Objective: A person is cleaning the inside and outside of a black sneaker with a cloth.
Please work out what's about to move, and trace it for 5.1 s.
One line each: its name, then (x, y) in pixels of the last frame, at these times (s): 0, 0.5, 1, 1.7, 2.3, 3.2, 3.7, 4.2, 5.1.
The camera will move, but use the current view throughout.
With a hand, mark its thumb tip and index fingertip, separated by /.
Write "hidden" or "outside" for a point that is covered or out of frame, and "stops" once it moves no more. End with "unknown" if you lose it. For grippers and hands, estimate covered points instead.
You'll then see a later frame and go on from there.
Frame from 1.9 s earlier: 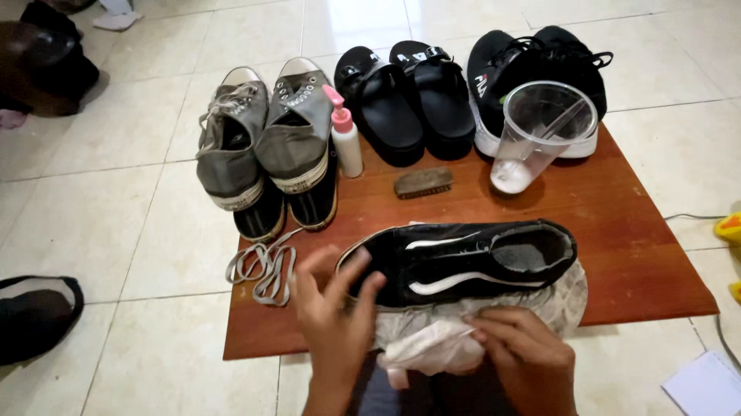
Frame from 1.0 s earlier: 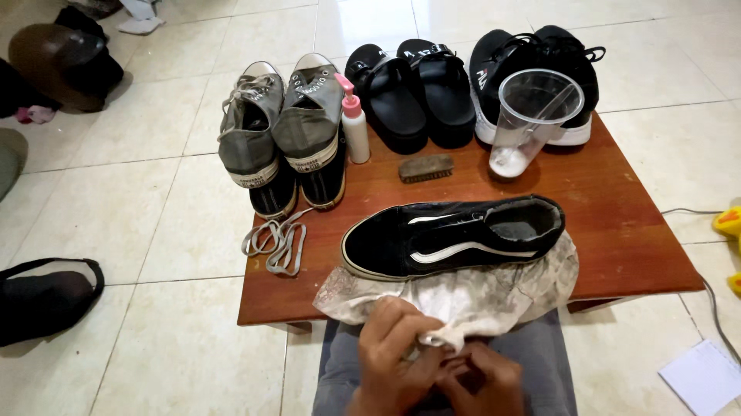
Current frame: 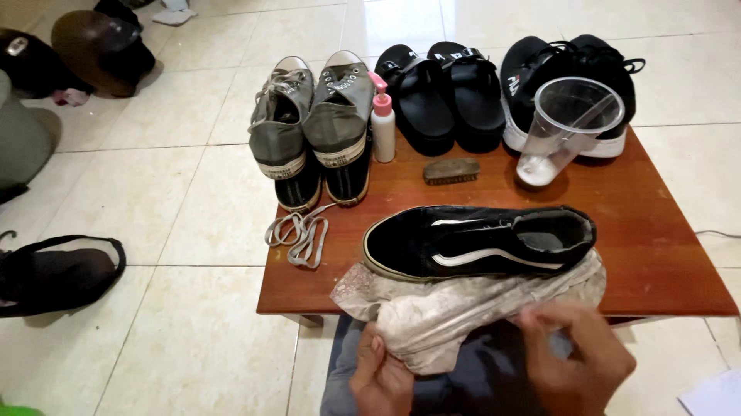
black sneaker with white side stripe: (480, 243) (475, 237) (495, 233) (508, 241) (508, 239) (502, 238) (501, 238) (498, 240) (494, 235)
stained white cloth: (452, 314) (450, 324) (412, 309) (441, 278) (441, 284) (439, 283) (438, 284) (431, 281) (413, 279)
left hand: (377, 341)/(378, 318) (415, 345)/(431, 316) (326, 309)/(329, 278) (428, 267)/(445, 228) (416, 266)/(425, 236) (449, 243)/(447, 218) (448, 233)/(440, 202) (433, 239)/(436, 223) (367, 256)/(372, 239)
right hand: (532, 305)/(530, 318) (470, 239)/(489, 229) (494, 258)/(521, 256) (485, 257)/(520, 270) (489, 252)/(528, 276) (487, 229)/(487, 220) (487, 229)/(484, 220) (484, 230)/(481, 218) (487, 218)/(485, 201)

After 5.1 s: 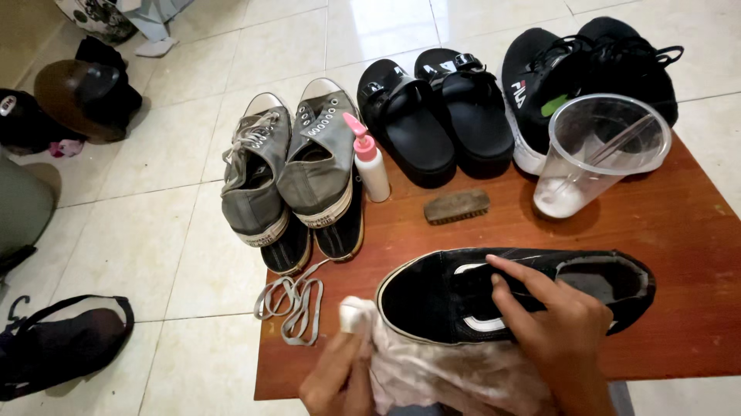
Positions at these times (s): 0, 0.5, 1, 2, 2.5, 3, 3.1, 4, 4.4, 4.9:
stained white cloth: (423, 367) (437, 366) (438, 365) (417, 367) (417, 367) (436, 369) (433, 371) (475, 371) (496, 371) (461, 372)
left hand: (365, 340)/(369, 320) (430, 334)/(434, 321) (430, 324)/(428, 310) (476, 349)/(487, 328) (479, 343)/(486, 332) (450, 344)/(451, 326) (466, 345)/(473, 333) (466, 331)/(477, 316) (466, 322)/(471, 293) (458, 299)/(465, 296)
right hand: (505, 272)/(500, 252) (503, 277)/(498, 257) (501, 277)/(494, 259) (501, 274)/(492, 258) (499, 275)/(492, 257) (498, 275)/(492, 258) (495, 277)/(489, 260) (506, 386)/(506, 375) (518, 342)/(546, 350) (476, 340)/(461, 335)

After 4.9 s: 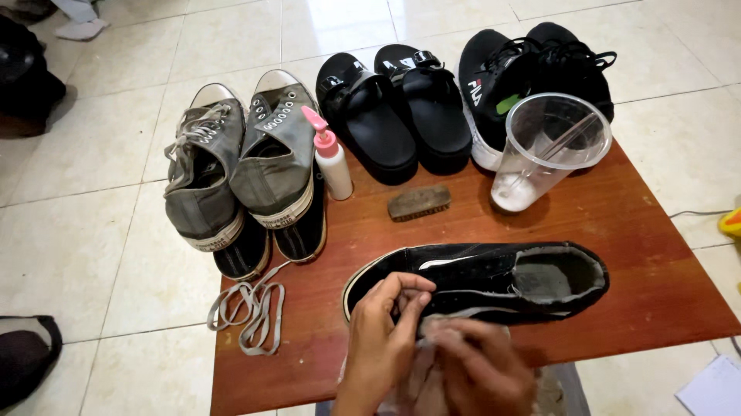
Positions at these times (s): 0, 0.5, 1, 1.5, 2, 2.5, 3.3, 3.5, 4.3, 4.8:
black sneaker with white side stripe: (477, 287) (477, 280) (459, 298) (463, 294) (464, 288) (460, 286) (460, 295) stops
stained white cloth: (431, 370) (441, 362) (536, 360) (461, 368) (445, 359) (436, 351) (506, 358) (475, 345) (478, 357) (478, 362)
left hand: (424, 297)/(431, 293) (441, 301)/(446, 295) (421, 305)/(428, 309) (417, 306)/(418, 311) (418, 305)/(422, 308) (418, 308)/(422, 312) (419, 309)/(423, 315) (417, 309)/(422, 315) (413, 311)/(417, 316) (412, 314)/(416, 321)
right hand: (444, 336)/(429, 333) (446, 334)/(438, 330) (593, 321)/(595, 310) (492, 326)/(480, 317) (469, 327)/(463, 322) (456, 319)/(442, 309) (560, 303)/(558, 287) (495, 310)/(511, 278) (441, 366)/(427, 355) (438, 370)/(435, 360)

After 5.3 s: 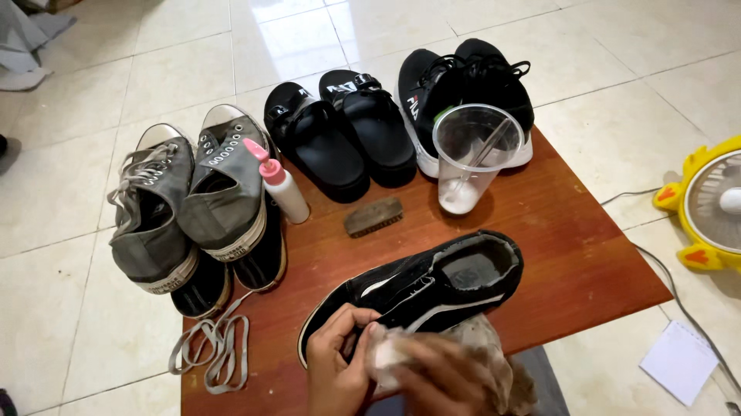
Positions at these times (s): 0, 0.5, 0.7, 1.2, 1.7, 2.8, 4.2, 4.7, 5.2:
black sneaker with white side stripe: (415, 296) (414, 298) (412, 299) (424, 311) (422, 317) (419, 317) (416, 306) (403, 305) (396, 315)
stained white cloth: (440, 358) (440, 352) (465, 351) (458, 346) (461, 353) (411, 356) (459, 359) (445, 339) (458, 346)
left hand: (375, 322)/(382, 329) (412, 341)/(398, 321) (413, 339)/(400, 328) (445, 344)/(428, 330) (427, 343)/(444, 347) (401, 373)/(381, 385) (430, 317)/(426, 318) (411, 317)/(405, 321) (433, 333)/(442, 303)
right hand: (406, 359)/(412, 353) (431, 345)/(456, 324) (492, 323)/(490, 315) (474, 328)/(460, 316) (483, 334)/(479, 314) (442, 379)/(411, 348) (472, 367)/(454, 346) (433, 355)/(422, 334) (463, 346)/(466, 341)

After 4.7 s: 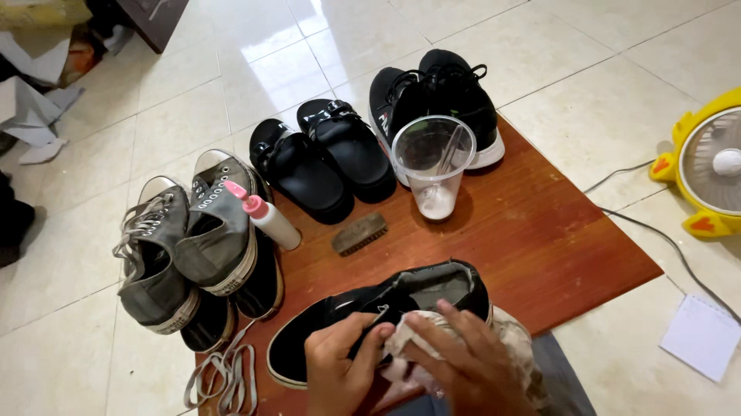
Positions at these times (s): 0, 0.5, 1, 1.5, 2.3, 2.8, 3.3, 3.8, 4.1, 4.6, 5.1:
black sneaker with white side stripe: (380, 317) (368, 327) (376, 339) (374, 342) (370, 343) (369, 349) (368, 349) (365, 351) (369, 352) stops
stained white cloth: (428, 344) (440, 349) (466, 376) (504, 365) (486, 374) (454, 357) (460, 348) (472, 360) (484, 362) stops
left hand: (386, 326)/(384, 332) (405, 340)/(410, 310) (435, 366)/(442, 333) (455, 365)/(449, 336) (455, 367)/(448, 339) (428, 365)/(425, 364) (435, 369)/(432, 365) (442, 370)/(441, 357) (454, 375)/(449, 360) (460, 377)/(450, 361) (461, 369)/(449, 349)
right hand: (419, 361)/(405, 342) (447, 348)/(446, 344) (460, 384)/(478, 351) (486, 352)/(514, 334) (492, 325)/(488, 321) (474, 339)/(455, 335) (471, 370)/(472, 333) (509, 359)/(487, 329) (501, 312)/(491, 284) (496, 303)/(483, 279) (497, 307)/(486, 284)

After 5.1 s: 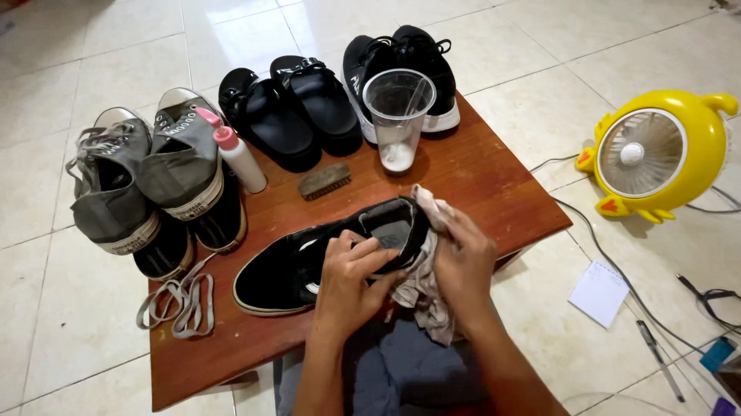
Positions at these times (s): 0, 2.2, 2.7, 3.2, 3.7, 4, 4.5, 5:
black sneaker with white side stripe: (331, 258) (362, 312) (361, 308) (388, 285) (425, 254) (426, 251) (422, 253) (421, 258)
stained white cloth: (426, 272) (445, 275) (442, 291) (471, 307) (360, 303) (353, 297) (393, 279) (422, 283)
left hand: (408, 272)/(399, 256) (287, 383)/(301, 385) (311, 366)/(328, 348) (320, 305)/(327, 312) (317, 248)/(340, 277) (318, 248)/(339, 276) (314, 246)/(334, 279) (314, 250)/(332, 285)
right hand: (442, 227)/(435, 208) (465, 250)/(456, 240) (435, 289)/(431, 266) (471, 311)/(474, 278) (376, 299)/(349, 278) (369, 293)/(360, 267) (398, 281)/(381, 258) (409, 268)/(400, 252)

